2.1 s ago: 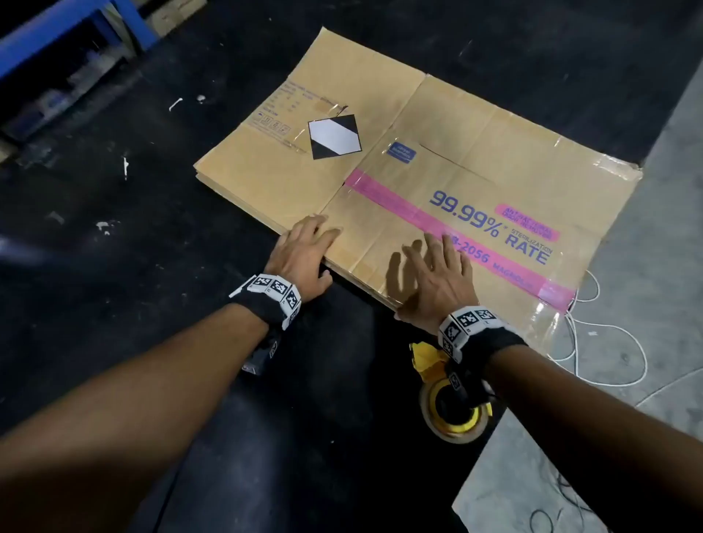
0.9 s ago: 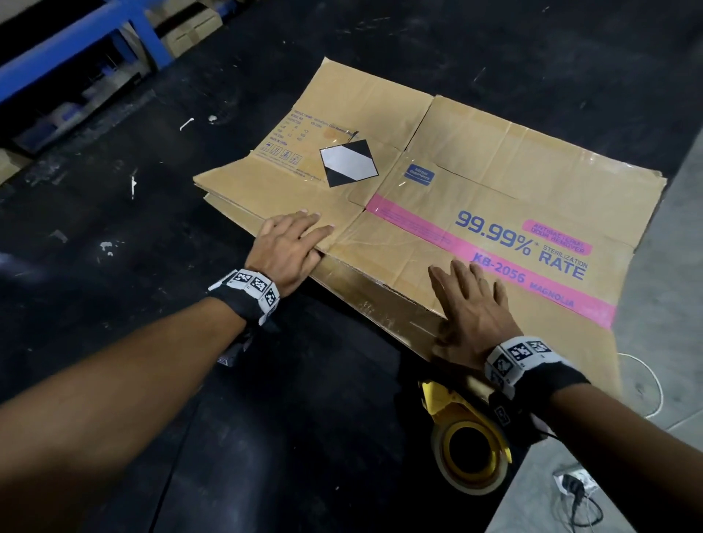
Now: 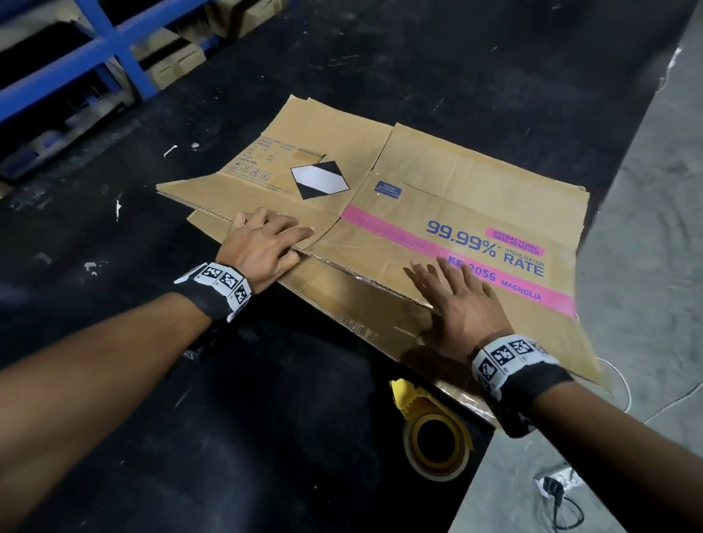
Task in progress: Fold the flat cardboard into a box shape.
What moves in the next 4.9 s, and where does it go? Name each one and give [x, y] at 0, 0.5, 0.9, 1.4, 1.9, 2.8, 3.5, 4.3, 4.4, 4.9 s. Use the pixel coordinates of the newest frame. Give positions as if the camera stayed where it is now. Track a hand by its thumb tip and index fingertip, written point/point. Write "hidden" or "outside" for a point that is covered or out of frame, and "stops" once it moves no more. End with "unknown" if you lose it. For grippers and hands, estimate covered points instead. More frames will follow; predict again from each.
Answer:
cardboard box with pink stripe: [401, 218] [336, 232] [162, 362] outside outside outside outside outside outside outside
left hand: [297, 252]/[307, 235] [239, 295]/[250, 267] outside/[81, 446] outside outside outside outside outside outside outside
right hand: [416, 339]/[420, 260] [439, 322]/[413, 265] [324, 391]/[281, 348] outside [274, 515]/[229, 460] [235, 516]/[221, 466] outside outside outside outside

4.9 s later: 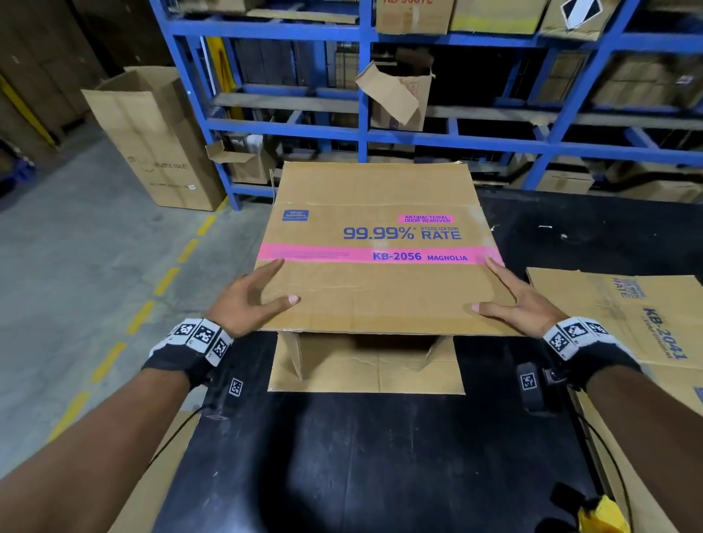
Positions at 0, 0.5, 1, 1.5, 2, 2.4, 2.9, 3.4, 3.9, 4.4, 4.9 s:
cardboard box with pink stripe: [376, 269] [373, 265] [373, 263] [375, 262] [372, 270] [373, 260] [370, 253] [371, 244] [366, 277] stops
left hand: [298, 297]/[285, 257] [294, 303]/[278, 265] [293, 306]/[283, 264] [289, 299]/[281, 256] [364, 360]/[378, 302] [359, 348]/[377, 293] [366, 320]/[381, 285] [343, 167]/[352, 153] [352, 172]/[357, 141] [208, 255]/[169, 222] [256, 291]/[206, 251]
right hand: [469, 307]/[484, 255] [456, 311]/[474, 260] [457, 313]/[474, 257] [474, 303]/[497, 259] [444, 388]/[448, 366] [427, 394]/[416, 358] [432, 377]/[405, 344] [433, 338]/[421, 327] [475, 258]/[479, 255] [505, 287]/[568, 246] [506, 290]/[567, 260]

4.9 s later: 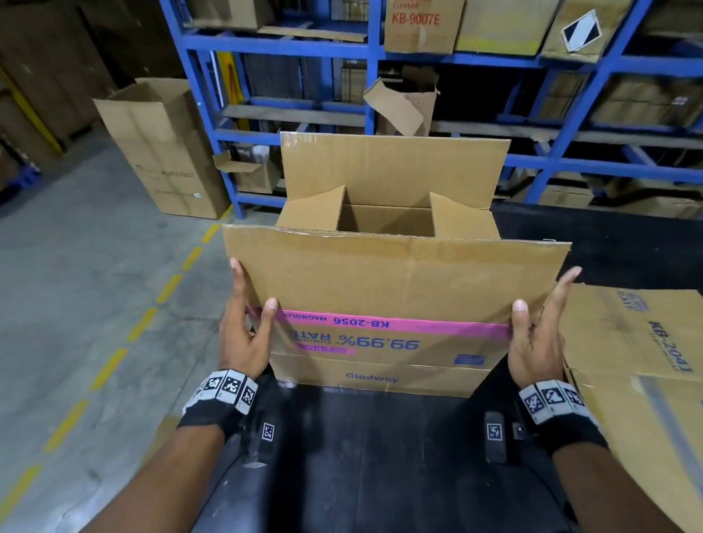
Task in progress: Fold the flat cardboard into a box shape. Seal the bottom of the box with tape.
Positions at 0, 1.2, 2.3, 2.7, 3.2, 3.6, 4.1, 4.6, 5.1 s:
cardboard box with pink stripe: [387, 280] [390, 276] [400, 290] [400, 299] [395, 316] [388, 324] [381, 322] [361, 328] [344, 305]
left hand: [277, 298]/[229, 258] [278, 295]/[253, 249] [333, 314]/[333, 274] [326, 303]/[312, 251] [312, 289]/[311, 251] [304, 290]/[298, 250] [300, 302]/[291, 255] [288, 294]/[283, 254] [253, 271]/[253, 239]
right hand: [523, 300]/[583, 272] [483, 315]/[543, 266] [498, 215]/[521, 172] [481, 203]/[500, 161] [486, 307]/[496, 266] [487, 309]/[506, 270] [480, 324]/[502, 278] [452, 319]/[470, 281] [424, 283]/[442, 244]

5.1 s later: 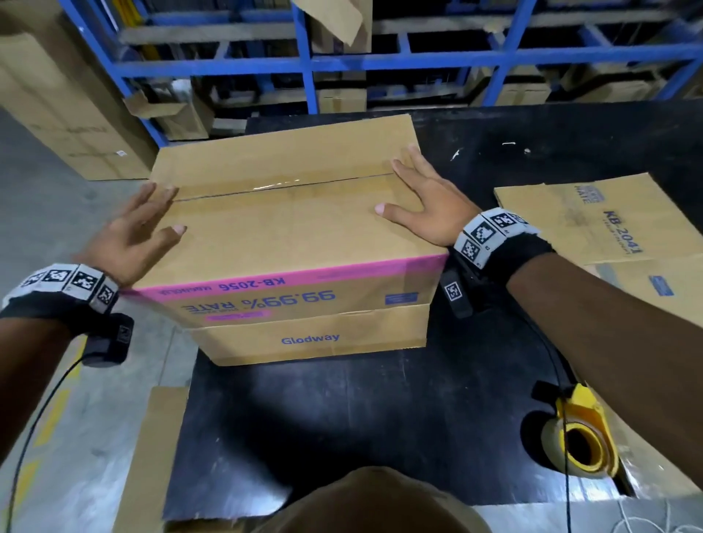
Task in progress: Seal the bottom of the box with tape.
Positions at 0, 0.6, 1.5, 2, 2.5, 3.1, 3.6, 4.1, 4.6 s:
cardboard box with pink stripe: [299, 247] [280, 262] [328, 264] [331, 274] [298, 275] [322, 305] [349, 301] [358, 302] [358, 305]
left hand: [186, 226]/[177, 189] [158, 249]/[149, 211] [213, 263]/[205, 226] [231, 261]/[221, 226] [196, 255]/[181, 224] [251, 281]/[228, 246] [284, 284]/[264, 247] [298, 291]/[277, 251] [324, 287]/[308, 247]
right hand: [380, 208]/[396, 161] [353, 227]/[369, 179] [379, 212]/[394, 156] [402, 227]/[412, 180] [362, 227]/[369, 187] [390, 266]/[402, 228] [418, 270]/[431, 233] [429, 274]/[441, 242] [417, 277]/[427, 243]

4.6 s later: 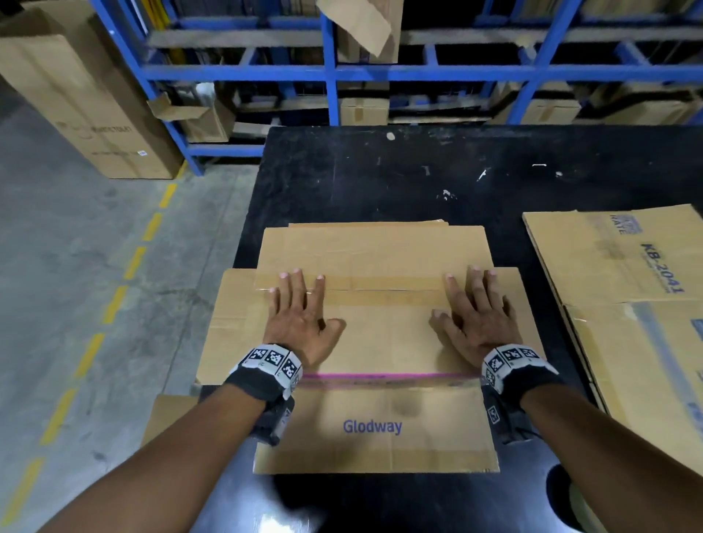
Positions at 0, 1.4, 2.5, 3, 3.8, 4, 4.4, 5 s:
cardboard box with pink stripe: [373, 335] [361, 322] [375, 338] stops
yellow tape dispenser: [580, 509] [625, 484] [331, 270] [287, 266] [232, 265] [233, 269] [226, 270] [223, 268]
left hand: [340, 319]/[324, 274] [424, 324]/[411, 288] [278, 280]/[286, 262] [283, 283]/[284, 261] [221, 289]/[212, 277] [227, 298]/[216, 286] [229, 301]/[218, 288] [228, 301]/[226, 290]
right hand: [440, 313]/[451, 275] [600, 486]/[613, 482] [357, 295]/[354, 261] [332, 301]/[332, 257] [306, 303]/[287, 255] [307, 305]/[284, 260] stops

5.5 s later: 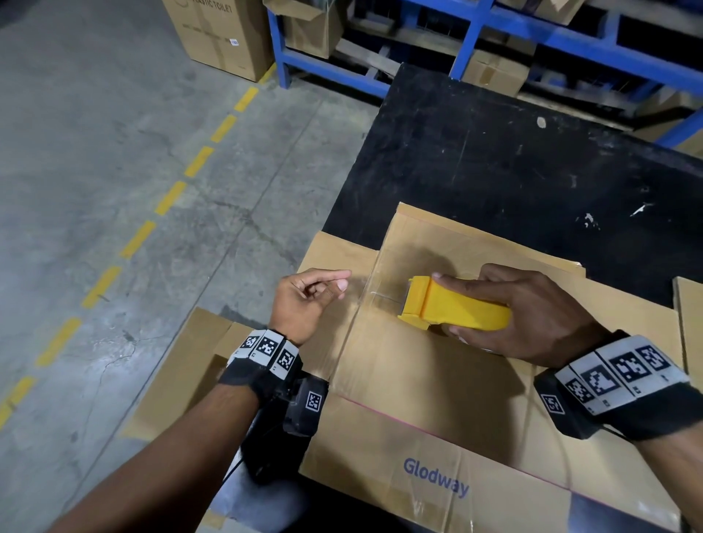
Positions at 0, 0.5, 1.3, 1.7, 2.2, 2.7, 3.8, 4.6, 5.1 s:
cardboard box with pink stripe: [470, 365] [470, 365] [480, 368] [494, 376] [490, 378] [505, 380] [527, 383] [581, 399] outside
yellow tape dispenser: [454, 307] [448, 308] [506, 329] [639, 374] [649, 378] outside outside outside outside
left hand: [343, 282]/[346, 272] [356, 296]/[358, 280] [397, 338]/[400, 268] [404, 340]/[404, 269] [524, 391]/[518, 304] [529, 396]/[515, 309] [580, 428]/[597, 334] outside outside
right hand: [456, 334]/[437, 271] [451, 334]/[432, 274] [509, 362]/[486, 292] [643, 414]/[617, 335] [649, 404]/[631, 337] outside outside outside outside

